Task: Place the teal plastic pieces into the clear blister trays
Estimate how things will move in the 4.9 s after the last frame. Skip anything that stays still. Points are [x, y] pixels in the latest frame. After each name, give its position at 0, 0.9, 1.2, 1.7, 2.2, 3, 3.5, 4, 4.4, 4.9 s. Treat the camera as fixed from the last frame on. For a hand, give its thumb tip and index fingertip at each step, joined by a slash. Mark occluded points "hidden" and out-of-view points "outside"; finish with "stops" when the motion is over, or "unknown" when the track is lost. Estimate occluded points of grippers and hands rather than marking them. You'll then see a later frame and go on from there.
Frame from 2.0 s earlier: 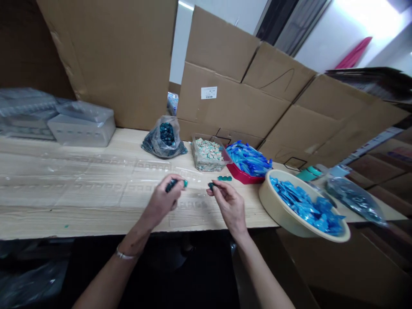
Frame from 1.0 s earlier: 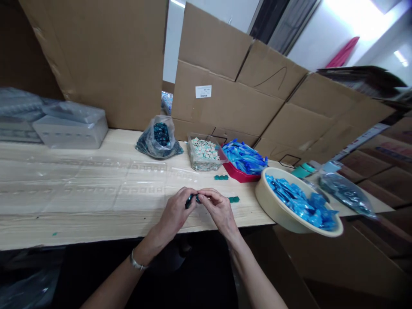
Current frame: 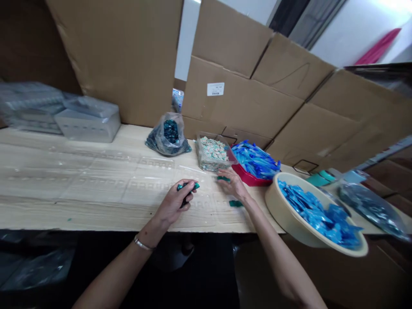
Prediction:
teal plastic piece: [197, 185] [199, 185] [205, 192] [215, 183] [214, 177] stops
left hand: [194, 182]/[196, 183] [196, 185]/[195, 186] [204, 192]/[203, 197] [203, 191]/[204, 192] [201, 188]/[202, 190] [198, 186]/[199, 187] [199, 187]/[200, 188] [201, 188]/[201, 188] [196, 185]/[197, 186] [183, 174]/[194, 182]
right hand: [217, 179]/[216, 175] [203, 189]/[201, 185] [208, 197]/[206, 192] [218, 186]/[215, 184] [215, 177]/[212, 177] [216, 177]/[215, 175] [217, 178]/[215, 175] unknown

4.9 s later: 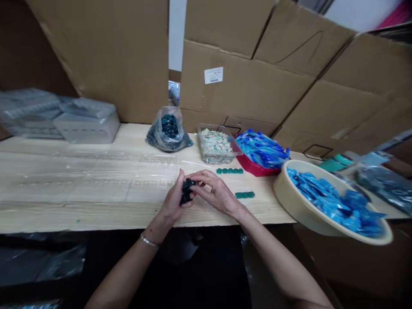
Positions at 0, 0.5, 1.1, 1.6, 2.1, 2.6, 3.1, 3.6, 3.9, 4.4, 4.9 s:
handful of teal plastic pieces: [187, 191] [182, 191] [182, 182] [182, 182] [183, 184] [185, 185] [182, 183] [187, 188] [185, 186] [181, 183] [174, 187]
teal plastic piece: hidden [188, 181] [193, 176] [193, 177] [195, 180] [195, 180] [191, 181] [196, 186] [209, 181] [208, 169] [207, 172]
left hand: [184, 171]/[196, 178] [184, 173]/[191, 175] [193, 180]/[191, 175] [193, 180]/[192, 180] [193, 182]/[193, 182] [192, 181]/[194, 181] [189, 181]/[191, 178] [193, 185]/[195, 184] [194, 184]/[193, 184] [191, 182]/[189, 182] [183, 173]/[187, 176]
right hand: [194, 188]/[188, 180] [194, 177]/[192, 178] [198, 175]/[196, 180] [199, 181]/[192, 176] [200, 185]/[191, 180] [198, 183]/[190, 176] [195, 189]/[190, 179] [199, 185]/[196, 181] [211, 183]/[210, 177] [209, 168]/[205, 168] [207, 173]/[203, 173]

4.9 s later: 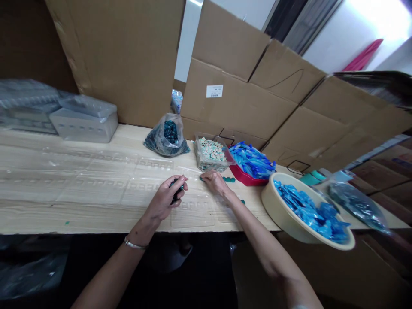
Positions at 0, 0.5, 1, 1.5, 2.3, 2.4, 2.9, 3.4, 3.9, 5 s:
teal plastic piece: hidden hidden hidden [179, 184] [187, 181] [188, 182] [191, 186] [202, 174] [197, 178] hidden
left hand: [185, 178]/[187, 181] [188, 182]/[190, 183] [186, 183]/[190, 182] [176, 175]/[183, 181] [185, 183]/[186, 185] [186, 184]/[187, 186] [189, 186]/[188, 188] [182, 180]/[182, 181] [178, 177]/[179, 178] unknown
right hand: [203, 179]/[200, 179] [204, 178]/[201, 177] [206, 180]/[200, 175] [179, 188]/[176, 182] [191, 184]/[189, 177] [192, 184]/[191, 176] [194, 191]/[193, 184] [204, 176]/[203, 173] [198, 178]/[197, 178] unknown

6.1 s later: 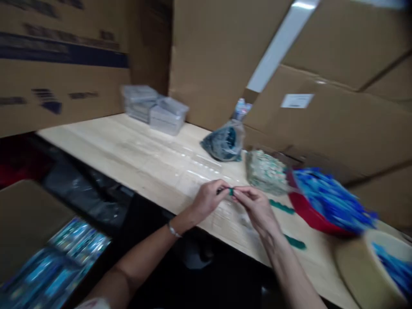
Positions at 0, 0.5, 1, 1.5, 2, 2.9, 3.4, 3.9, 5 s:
handful of teal plastic pieces: [219, 191] [212, 180] [213, 184] [216, 193] [218, 191] [221, 186] hidden hidden [212, 184]
teal plastic piece: [231, 191] [242, 186] [241, 190] hidden hidden hidden hidden hidden hidden
teal plastic piece: hidden hidden hidden hidden [222, 181] [233, 185] [231, 188] [229, 192] [234, 185]
left hand: [230, 190]/[233, 189] [225, 179]/[222, 180] [226, 176]/[225, 180] [219, 172]/[230, 179] [219, 171]/[231, 176] [232, 187]/[234, 184] [227, 188]/[232, 183] [229, 191]/[235, 188] [219, 170]/[223, 174]
right hand: [236, 193]/[236, 190] [246, 185]/[243, 185] [243, 191]/[237, 194] [224, 190]/[221, 186] [225, 185]/[223, 183] [236, 191]/[235, 184] unknown

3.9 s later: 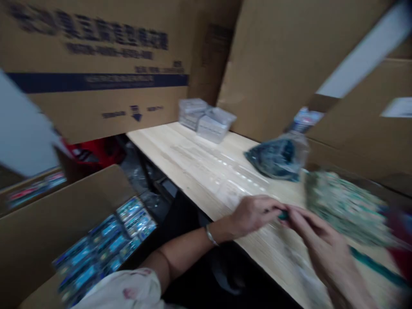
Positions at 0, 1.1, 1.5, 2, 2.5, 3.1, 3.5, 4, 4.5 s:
handful of teal plastic pieces: hidden [261, 200] [256, 201] [261, 199] [265, 206] [266, 207] [262, 207] [255, 198] [254, 196]
teal plastic piece: hidden hidden hidden [279, 197] [284, 203] [283, 203] [288, 200] [280, 201] [278, 201]
left hand: [284, 214]/[292, 212] [271, 185]/[276, 191] [257, 184]/[265, 188] [277, 192]/[278, 193] [284, 203]/[280, 202] [284, 201]/[279, 199] [280, 197]/[280, 195] [270, 189]/[270, 186] [254, 182]/[261, 184]
right hand: [288, 215]/[284, 209] [284, 209]/[282, 207] [267, 213]/[264, 201] [285, 201]/[281, 194] [289, 203]/[285, 200] [290, 207]/[288, 206] [296, 206]/[290, 199] [283, 202]/[276, 199] [283, 202]/[275, 194]

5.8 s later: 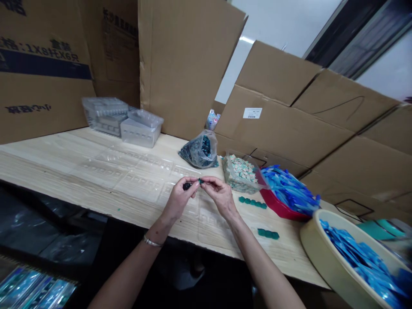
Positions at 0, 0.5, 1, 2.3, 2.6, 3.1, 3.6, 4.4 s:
handful of teal plastic pieces: [187, 185] [188, 187] [167, 181] [172, 182] [172, 182] [173, 183] [178, 182] [183, 186]
teal plastic piece: [201, 181] [201, 186] [202, 182] [200, 172] [199, 173] [198, 174] [197, 173] [193, 180]
left hand: [198, 183]/[197, 180] [199, 185]/[198, 186] [176, 171]/[176, 173] [177, 171]/[175, 173] [177, 172]/[176, 173] [178, 172]/[178, 173] [189, 176]/[190, 176] [190, 182]/[191, 179]
right hand: [203, 186]/[203, 180] [204, 189]/[203, 186] [203, 181]/[202, 182] [200, 173]/[198, 173] [200, 173]/[199, 173] [199, 174]/[196, 174] [200, 174]/[199, 169] [196, 183]/[194, 179]

